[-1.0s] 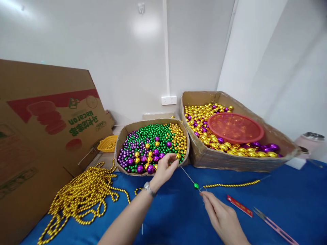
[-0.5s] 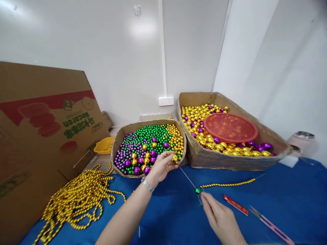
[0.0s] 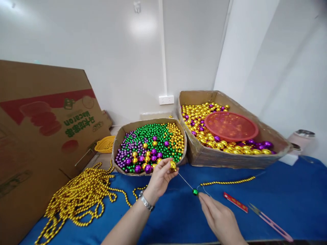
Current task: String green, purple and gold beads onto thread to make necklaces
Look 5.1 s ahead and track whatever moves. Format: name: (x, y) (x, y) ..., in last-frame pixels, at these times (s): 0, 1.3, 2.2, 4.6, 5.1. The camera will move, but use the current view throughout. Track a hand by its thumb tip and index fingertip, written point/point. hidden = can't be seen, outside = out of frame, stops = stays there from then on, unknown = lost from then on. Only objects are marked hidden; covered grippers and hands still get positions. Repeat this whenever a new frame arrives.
long beading needle with thread: (186, 182) (171, 176) (172, 178) (167, 188) (168, 189)
small green bead: (195, 192) (185, 197) (186, 197) stops
medium gold bead: (173, 166) (176, 189) (179, 190) hidden hidden
left hand: (171, 163)/(172, 159) (182, 194)/(179, 180) (129, 154)/(126, 153) unknown
right hand: (204, 200)/(197, 194) (187, 201)/(184, 199) (190, 202)/(187, 200) (180, 201)/(175, 198) (181, 204)/(175, 199)

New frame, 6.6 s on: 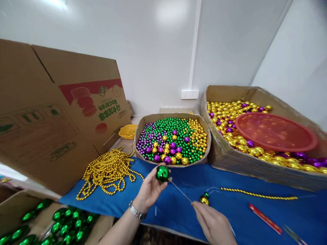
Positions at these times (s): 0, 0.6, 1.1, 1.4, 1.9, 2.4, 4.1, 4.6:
long beading needle with thread: (181, 192) (183, 192) (183, 193) (187, 198) (188, 200) (189, 200) (201, 173) (194, 174)
large green oval bead: (162, 174) (163, 173) (166, 176) (175, 187) (176, 188) (177, 189) (208, 188) (202, 188)
left hand: (157, 168)/(163, 164) (157, 167)/(165, 165) (162, 172)/(167, 166) (173, 188)/(177, 174) (174, 187)/(179, 176) (174, 186)/(179, 176) (199, 145)/(202, 145) (187, 162)/(189, 160)
right hand: (199, 208)/(191, 205) (199, 209)/(192, 204) (200, 209)/(192, 204) (197, 209)/(190, 204) (198, 211)/(189, 205) (198, 211)/(190, 206) (218, 203)/(212, 202) (215, 205)/(209, 200)

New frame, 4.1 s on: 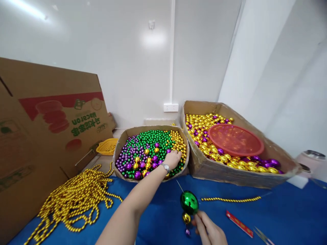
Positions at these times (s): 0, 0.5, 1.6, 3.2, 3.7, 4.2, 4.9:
long beading needle with thread: (180, 186) (173, 189) (173, 204) (228, 200) (214, 191) (195, 195) (176, 202)
medium gold bead: (186, 218) (187, 220) hidden (191, 192) stops
small purple bead: (188, 232) (189, 232) hidden (189, 197) stops
large green oval bead: (189, 202) (182, 203) (177, 221) (204, 205) stops
small gold bead: hidden (167, 180) hidden (206, 228) (206, 227) hidden hidden
left hand: (179, 157)/(182, 156) (166, 177)/(168, 175) (169, 201)/(171, 193) unknown
right hand: (196, 218)/(192, 218) (193, 220)/(188, 217) (181, 211)/(175, 210) (224, 218)/(216, 214) (215, 215)/(206, 208) (204, 224)/(198, 212) (196, 227)/(188, 216)

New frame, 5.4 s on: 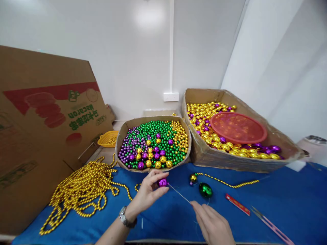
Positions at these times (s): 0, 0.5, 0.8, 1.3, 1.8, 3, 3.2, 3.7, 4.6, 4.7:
long beading needle with thread: (179, 193) (182, 198) (182, 202) (184, 190) (187, 179) (181, 177) (181, 177) (177, 180) (180, 187) (180, 187)
purple oval bead: (162, 182) (168, 186) (169, 192) (184, 192) (197, 193) (192, 193) (193, 193) (188, 195) (189, 196) (191, 198)
medium gold bead: hidden hidden hidden hidden hidden hidden hidden (169, 167) (174, 180) (173, 179)
left hand: (168, 188)/(170, 174) (170, 188)/(170, 177) (174, 196)/(172, 184) (175, 169)/(177, 165) (179, 152)/(181, 153) (172, 166)/(176, 160) (170, 164)/(176, 164) (169, 167)/(169, 161) (175, 182)/(172, 173) (175, 182)/(172, 174)
right hand: (200, 211)/(192, 202) (195, 214)/(188, 206) (193, 216)/(185, 208) unknown

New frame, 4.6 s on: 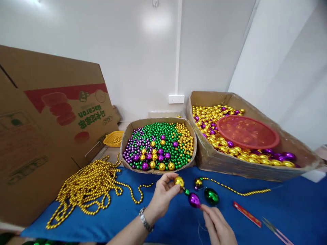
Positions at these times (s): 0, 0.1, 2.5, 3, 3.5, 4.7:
long beading needle with thread: (184, 190) (185, 191) hidden hidden (174, 179) (186, 200)
small green bead: (187, 193) (188, 194) hidden hidden (188, 196) (188, 201)
medium gold bead: (179, 182) (178, 182) hidden hidden (180, 187) (181, 196)
small purple bead: hidden hidden hidden hidden (150, 156) (177, 191)
left hand: (180, 184)/(177, 176) (180, 185)/(177, 176) (140, 150)/(139, 148) (139, 148)/(139, 144) (149, 153)/(152, 152) (177, 187)/(177, 188)

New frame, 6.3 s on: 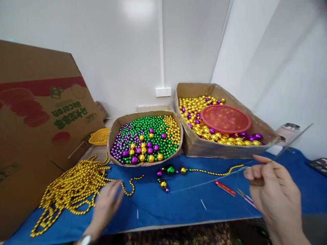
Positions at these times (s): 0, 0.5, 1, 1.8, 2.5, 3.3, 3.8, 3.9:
long beading needle with thread: (291, 143) (229, 156) (193, 164) (165, 183) (169, 192) (166, 176) (174, 172) (174, 170)
large green oval bead: hidden hidden hidden (144, 180) (154, 183) (176, 187) (182, 182) (182, 181)

